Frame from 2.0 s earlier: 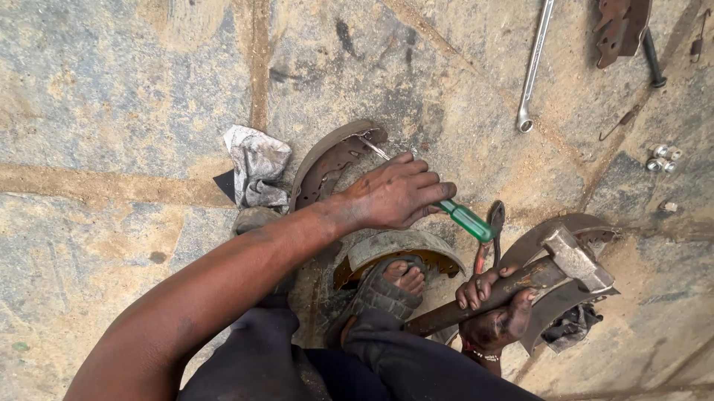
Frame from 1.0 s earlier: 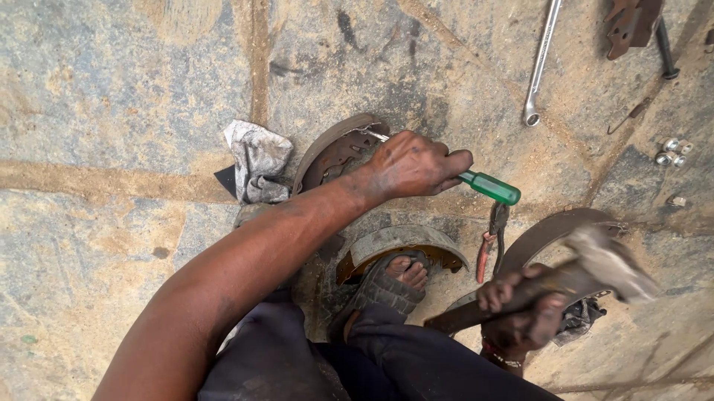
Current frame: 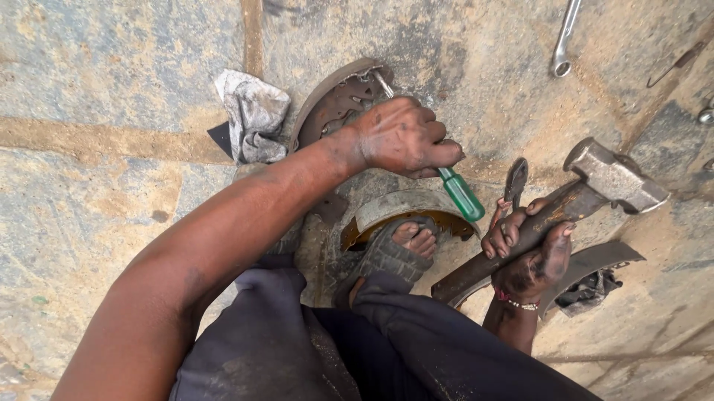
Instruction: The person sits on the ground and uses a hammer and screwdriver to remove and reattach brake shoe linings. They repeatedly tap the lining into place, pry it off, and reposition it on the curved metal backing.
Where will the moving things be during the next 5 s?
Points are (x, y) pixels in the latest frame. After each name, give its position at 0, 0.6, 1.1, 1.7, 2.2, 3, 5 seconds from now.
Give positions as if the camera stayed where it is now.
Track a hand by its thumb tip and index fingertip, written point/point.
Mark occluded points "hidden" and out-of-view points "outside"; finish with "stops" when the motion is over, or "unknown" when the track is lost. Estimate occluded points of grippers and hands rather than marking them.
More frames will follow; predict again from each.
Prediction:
green-handled screwdriver: (440, 165) (468, 125) (432, 132) (440, 110) (444, 101) (451, 84) (467, 17)
hammer with dark handle: (552, 221) (484, 131) stops
rusty brake shoe with silver lever: (316, 111) (316, 111) (346, 95) (328, 111) (333, 106) (329, 113) (319, 109)
left hand: (440, 144)/(433, 148) (476, 111)/(478, 100) (357, 104)/(342, 55) (365, 85)/(360, 53) (367, 86)/(362, 51) (365, 88)/(362, 51) (461, 40)/(464, 37)
right hand: (576, 228)/(534, 214) (550, 189)/(572, 146) (531, 207)/(471, 201) (502, 174)/(509, 169) (545, 173)/(504, 175) (567, 109)/(529, 130) unknown

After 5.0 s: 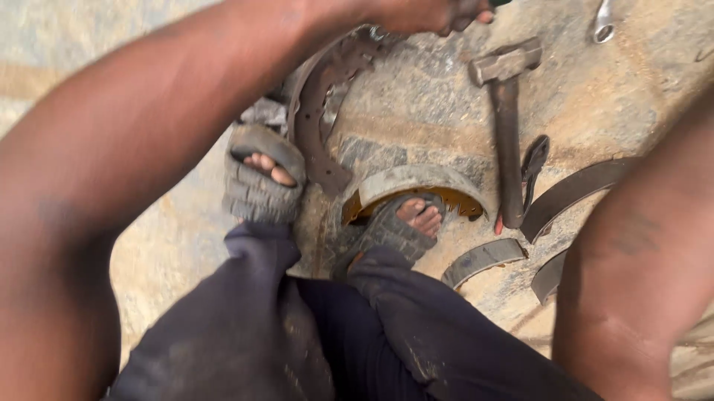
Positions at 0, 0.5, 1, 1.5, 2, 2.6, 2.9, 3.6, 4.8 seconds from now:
green-handled screwdriver: (491, 3) (467, 32) (477, 28) (468, 42) (478, 33) outside (481, 10) (481, 10) hidden
hammer with dark handle: (507, 125) (507, 125) (507, 125) (541, 154) outside (646, 112) outside outside (517, 145)
left hand: (482, 32)/(487, 26) (464, 42)/(488, 19) (448, 44)/(475, 24) (458, 54)/(479, 30) (466, 51)/(476, 30) (456, 13)/outside (459, 22)/(480, 6) (470, 30)/outside (450, 30)/(467, 25)

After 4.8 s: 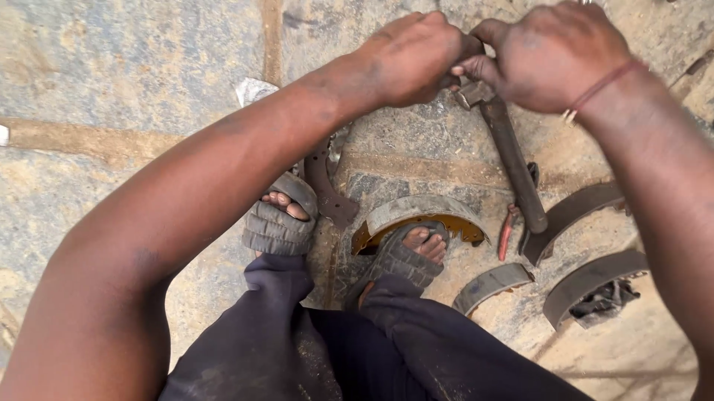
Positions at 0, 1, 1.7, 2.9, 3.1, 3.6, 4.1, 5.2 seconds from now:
green-handled screwdriver: hidden (444, 94) (458, 91) (461, 94) (457, 96) (479, 134) (463, 154) (445, 158)
rusty brake shoe with silver lever: (317, 156) (334, 141) (327, 158) (329, 153) (329, 151) (326, 150) (321, 153) (332, 160)
left hand: (446, 62)/(459, 58) (374, 103)/(394, 73) (371, 109)/(389, 82) (349, 105)/(369, 90) (354, 101)/(371, 84) (353, 104)/(362, 89) (349, 113)/(360, 102) (366, 113)/(369, 99)
right hand: (483, 73)/(506, 58) (453, 102)/(498, 113) (464, 92)/(460, 80) (463, 100)/(454, 93) (465, 106)/(457, 99) (488, 148)/(491, 132) (471, 176)/(476, 157) (438, 180)/(448, 160)

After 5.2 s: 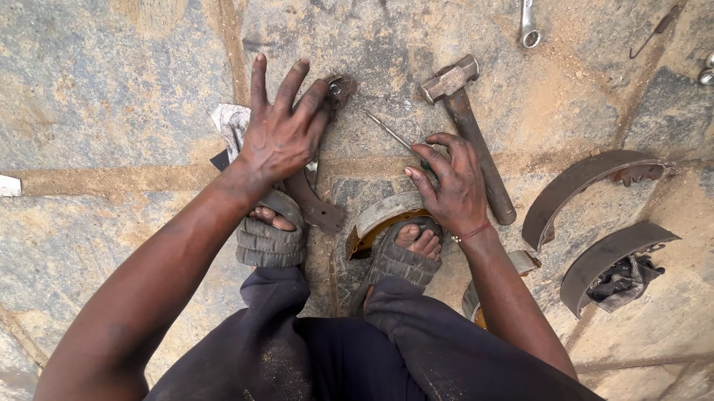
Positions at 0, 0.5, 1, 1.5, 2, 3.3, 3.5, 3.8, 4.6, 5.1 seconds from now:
green-handled screwdriver: (411, 148) (427, 156) stops
rusty brake shoe with silver lever: (299, 167) (299, 136) (284, 133) (291, 148) (301, 139) (300, 140) (299, 144) (303, 148) (370, 171) (359, 224)
yellow brake shoe with grey lining: (396, 209) (396, 209) (396, 209) (396, 209) (414, 198) (361, 199) (373, 196) stops
small metal clip: (335, 88) (367, 156) (390, 132) (413, 109) stops
left hand: (324, 116)/(326, 102) (356, 155)/(354, 154) (287, 147)/(270, 127) (318, 118)/(304, 77) (317, 112)/(311, 80) (325, 123)/(295, 88) (334, 118)/(299, 94) (337, 132)/(307, 91) (395, 151)/(380, 79) (395, 198)/(379, 142)
right hand: (407, 172)/(415, 150) (373, 171)/(374, 153) (410, 104)/(411, 96) (427, 209)/(439, 185) (489, 219)/(494, 210) (371, 239)/(380, 219) (404, 177)/(407, 168) (389, 122)/(393, 92) (406, 119)/(389, 107) (397, 212)/(378, 181)

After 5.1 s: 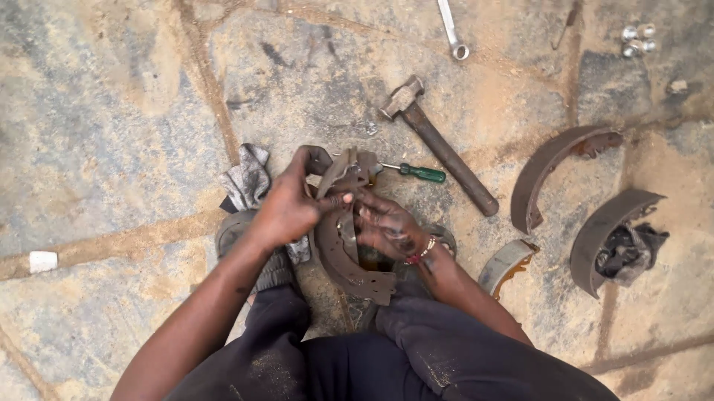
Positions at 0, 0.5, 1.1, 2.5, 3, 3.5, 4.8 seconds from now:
rusty brake shoe with silver lever: (332, 232) (332, 256) (323, 256) (324, 286) (329, 284) (329, 250) (292, 194)
left hand: (353, 199)/(331, 156) (334, 236)/(314, 197) (330, 231)/(317, 184) (328, 256)/(308, 205) (325, 271)/(311, 214) (313, 268)/(314, 246) (285, 160)/(264, 106)
right hand: (364, 214)/(344, 191) (346, 249)/(334, 240) (331, 246)/(323, 236) (342, 287)/(346, 297) (354, 284)/(364, 291) (362, 272)/(368, 249) (400, 179)/(405, 164)

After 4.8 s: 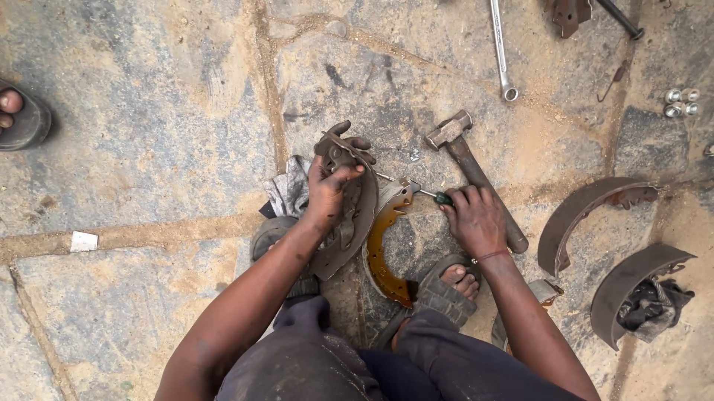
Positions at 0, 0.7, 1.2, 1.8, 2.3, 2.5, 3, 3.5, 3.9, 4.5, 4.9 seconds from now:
green-handled screwdriver: (430, 194) (430, 194) (430, 194) (432, 197) (470, 236) (465, 247) (421, 191) (436, 166) (381, 208) (472, 180) (410, 135)
rusty brake shoe with silver lever: (359, 203) (350, 194) (351, 199) (351, 199) (341, 188) (347, 188) (357, 182) (370, 182) (376, 183) (385, 182) (369, 184)
left hand: (358, 171)/(346, 122) (302, 144)/(312, 130) (361, 154)/(359, 149) (335, 128)/(315, 106) (330, 176)/(303, 157) (335, 173)/(311, 151) (349, 170)/(329, 146) (359, 168)/(345, 143) (378, 170)/(371, 144) (355, 225)/(362, 177) (334, 211)/(357, 168)
right hand: (444, 206)/(449, 193) (445, 208)/(452, 196) (446, 212)/(453, 199) (446, 210)/(452, 198) (482, 255)/(488, 245) (475, 265)/(477, 251) (433, 199)/(433, 181) (447, 171)/(443, 156) (395, 214)/(380, 198) (487, 182)/(482, 163) (422, 127)/(416, 110)

